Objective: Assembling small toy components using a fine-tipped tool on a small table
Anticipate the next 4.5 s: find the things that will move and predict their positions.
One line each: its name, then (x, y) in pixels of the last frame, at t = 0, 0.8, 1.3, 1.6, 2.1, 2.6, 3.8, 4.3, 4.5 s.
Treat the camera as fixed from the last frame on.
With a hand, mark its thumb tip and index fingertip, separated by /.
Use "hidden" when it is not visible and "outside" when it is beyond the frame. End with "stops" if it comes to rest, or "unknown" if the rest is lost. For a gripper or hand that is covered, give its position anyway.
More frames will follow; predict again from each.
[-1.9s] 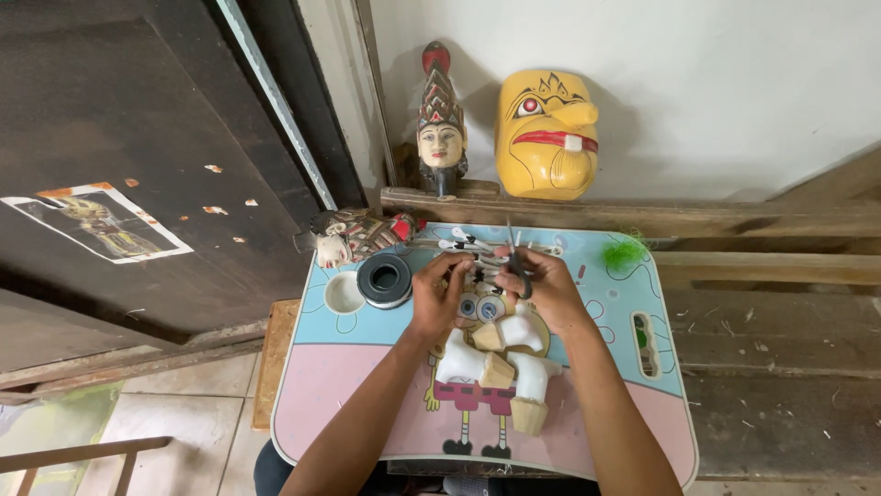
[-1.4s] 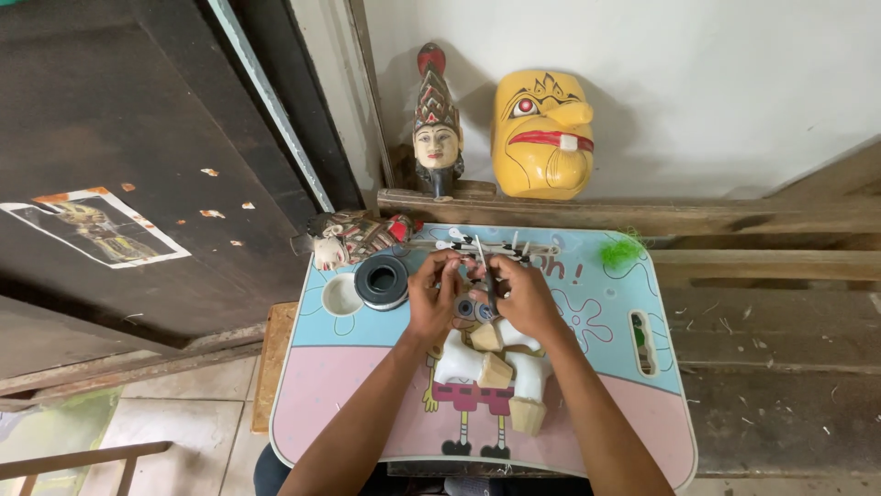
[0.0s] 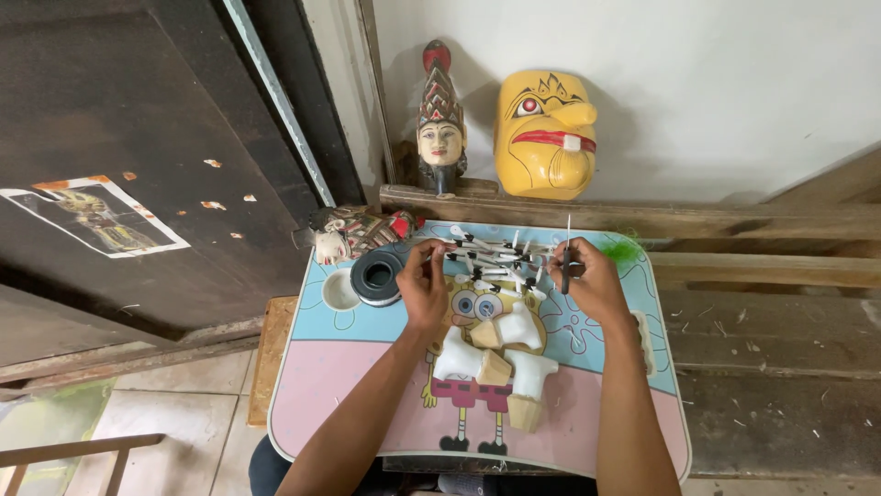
black-handled scissors: (566, 259) (558, 261) (555, 261) (551, 264) (555, 265) (559, 265) (572, 257) (517, 273) (515, 273)
left hand: (438, 247)/(447, 246) (464, 258)/(468, 256) (464, 256)/(469, 253) (465, 265)/(467, 263) (460, 267)/(464, 264) (448, 267)/(458, 262) (460, 257)/(466, 259) (487, 272)/(483, 271) (489, 275)/(485, 275)
right hand: (550, 271)/(555, 255) (544, 274)/(548, 255) (545, 277)/(548, 257) (542, 279)/(543, 260) (543, 277)/(545, 258) (555, 281)/(553, 261) (560, 264)/(566, 248) (497, 279)/(503, 258) (496, 280)/(501, 260)

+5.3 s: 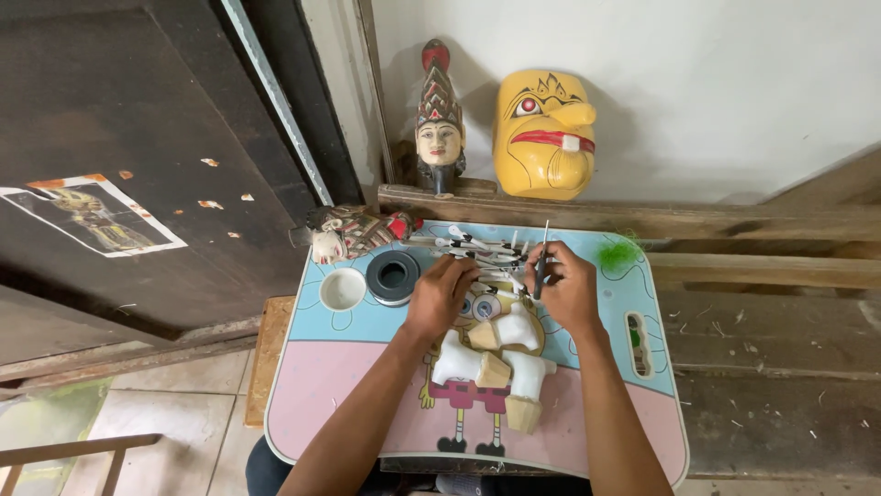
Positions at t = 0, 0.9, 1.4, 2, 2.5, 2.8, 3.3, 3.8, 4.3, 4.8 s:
black-handled scissors: (541, 263) (561, 256) (569, 253) (581, 251) (577, 251) (583, 252) (585, 254) (588, 255) (588, 258) (510, 291)
black spool of clear line: (392, 277) (376, 284) (373, 288) (374, 293) (367, 289) (364, 286) stops
left hand: (477, 271)/(474, 268) (492, 283)/(453, 244) (467, 265)/(445, 239) (472, 272)/(469, 269) (446, 260)/(447, 260) (441, 256)/(441, 257) (440, 254)/(441, 255) (439, 256)/(441, 255) (442, 257)/(443, 256) (451, 261)/(455, 261)
right hand: (528, 270)/(532, 261) (549, 265)/(554, 254) (556, 261)/(563, 250) (568, 259)/(575, 249) (566, 266)/(573, 252) (574, 268)/(581, 253) (573, 267)/(578, 255) (569, 270)/(576, 260) (569, 268)/(578, 255) (501, 291)/(491, 303)

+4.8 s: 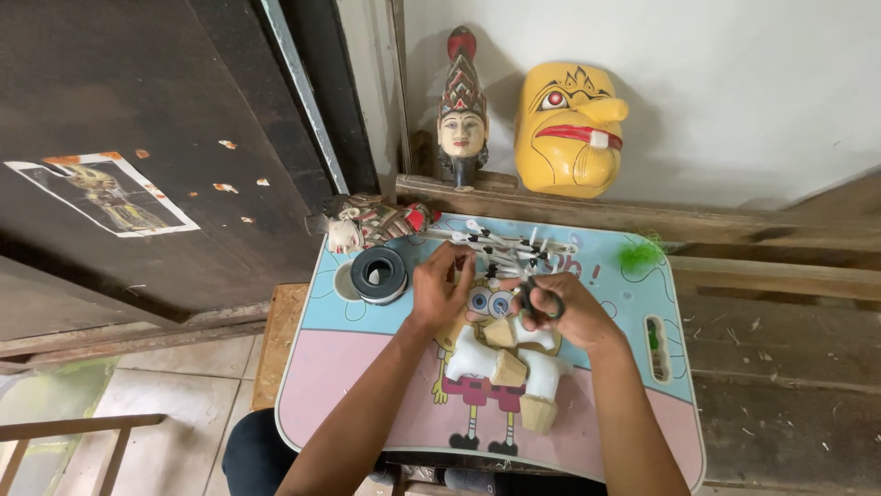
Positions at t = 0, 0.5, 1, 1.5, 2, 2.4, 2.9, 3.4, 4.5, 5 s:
black-handled scissors: (533, 289) (504, 292) (503, 294) (503, 294) (504, 292) (505, 289) (505, 289) (507, 285) (530, 273) (540, 271)
left hand: (471, 256)/(475, 256) (479, 264)/(481, 261) (483, 266)/(484, 264) (483, 265)/(483, 267) (480, 269)/(490, 248) (490, 262)/(500, 241) (490, 264)/(493, 278) (486, 262)/(496, 266) (496, 277)/(502, 266) (500, 269)/(503, 269)
right hand: (524, 289)/(511, 301) (494, 301)/(486, 302) (488, 303)/(486, 304) (486, 305)/(485, 305) (488, 304)/(482, 293) (489, 301)/(484, 287) (488, 296)/(483, 292) (489, 299)/(486, 279) (504, 278)/(514, 263) (515, 273)/(524, 262)

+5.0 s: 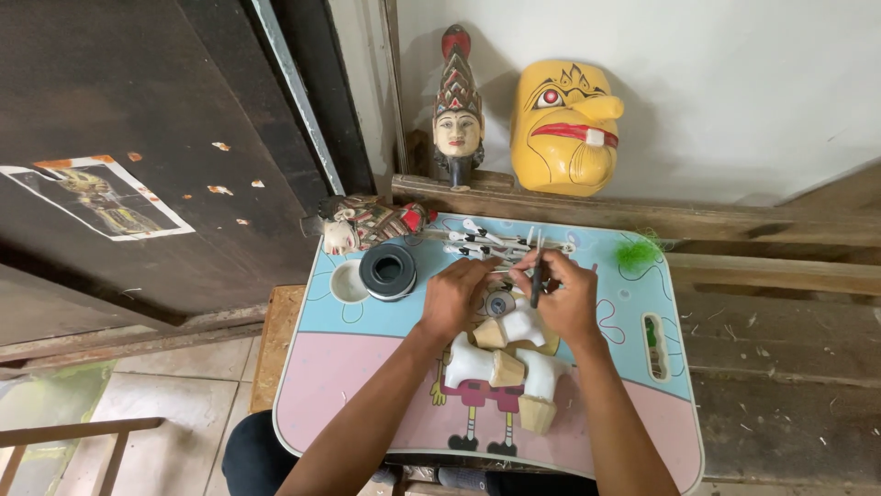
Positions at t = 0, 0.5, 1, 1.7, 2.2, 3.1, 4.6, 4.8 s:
black-handled scissors: (537, 271) (582, 255) (608, 250) (615, 255) (618, 256) (515, 292) (500, 292) (500, 293)
left hand: (496, 270)/(499, 270) (487, 266)/(473, 250) (488, 273)/(480, 266) (464, 249)/(464, 249) (462, 246)/(464, 247) (467, 249)/(470, 250) (483, 258)/(484, 257) (483, 257)/(484, 256)
right hand: (511, 274)/(520, 263) (560, 260)/(573, 248) (586, 255)/(599, 245) (591, 262)/(602, 252) (592, 265)/(604, 254) (497, 303)/(492, 288) (474, 305)/(515, 255) (474, 313)/(516, 245)

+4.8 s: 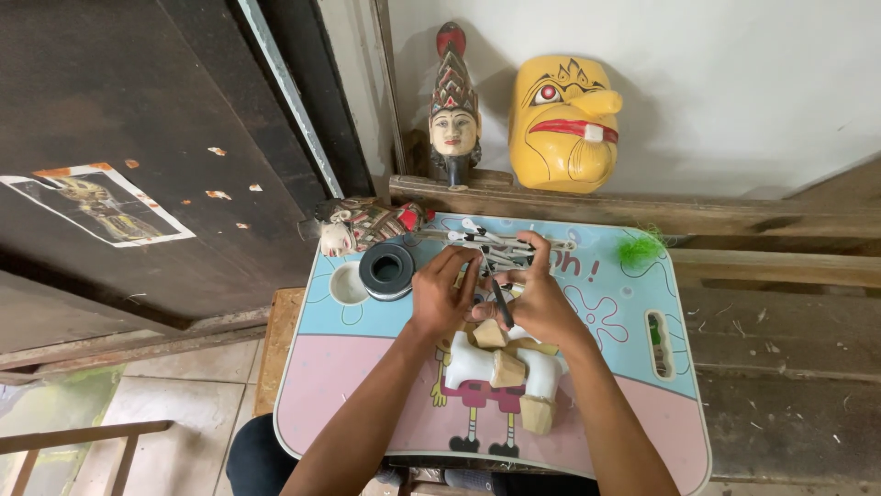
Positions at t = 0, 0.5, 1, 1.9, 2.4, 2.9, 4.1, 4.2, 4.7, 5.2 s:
black-handled scissors: (497, 293) (499, 291) (497, 286) (504, 276) (532, 265) (531, 266) (626, 247) (633, 247) (627, 252) (623, 253)
left hand: (480, 258)/(481, 257) (480, 260)/(482, 261) (479, 260)/(480, 259) (452, 248)/(458, 245) (490, 267)/(493, 261) (498, 275)/(501, 266) (485, 269)/(476, 265) (483, 266)/(476, 263) (463, 251)/(466, 248) (450, 247)/(455, 247)
right hand: (471, 314)/(513, 245) (474, 311)/(482, 270) (479, 308)/(482, 288) (481, 286)/(497, 243) (500, 275)/(510, 257) (508, 272)/(515, 261) (597, 252)/(611, 247) (603, 252)/(618, 247) (598, 259)/(613, 252) (591, 258)/(606, 254)

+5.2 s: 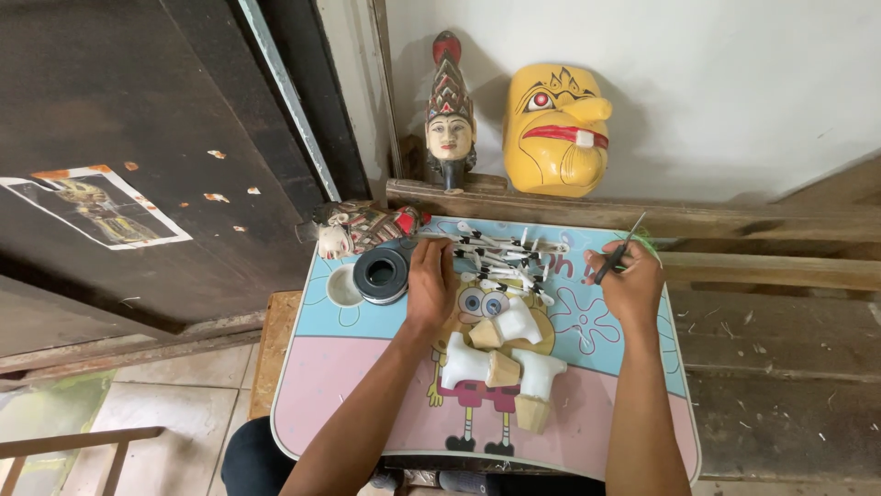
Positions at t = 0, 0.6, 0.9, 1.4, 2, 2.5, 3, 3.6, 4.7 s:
black-handled scissors: (617, 252) (610, 252) (612, 252) (613, 252) (539, 274) (493, 289) stops
left hand: (449, 246)/(454, 246) (440, 243)/(442, 248) (439, 246)/(441, 250) (439, 246)/(440, 252) (449, 248)/(451, 253) (459, 253)/(462, 255) (466, 258)/(468, 259) stops
right hand: (586, 257)/(600, 253) (585, 259)/(596, 256) (586, 259)/(598, 257) (585, 258)/(598, 260) (537, 283)/(523, 235) (475, 298)/(479, 244) (473, 297)/(471, 260) (472, 298)/(479, 299) (472, 297)/(485, 304)

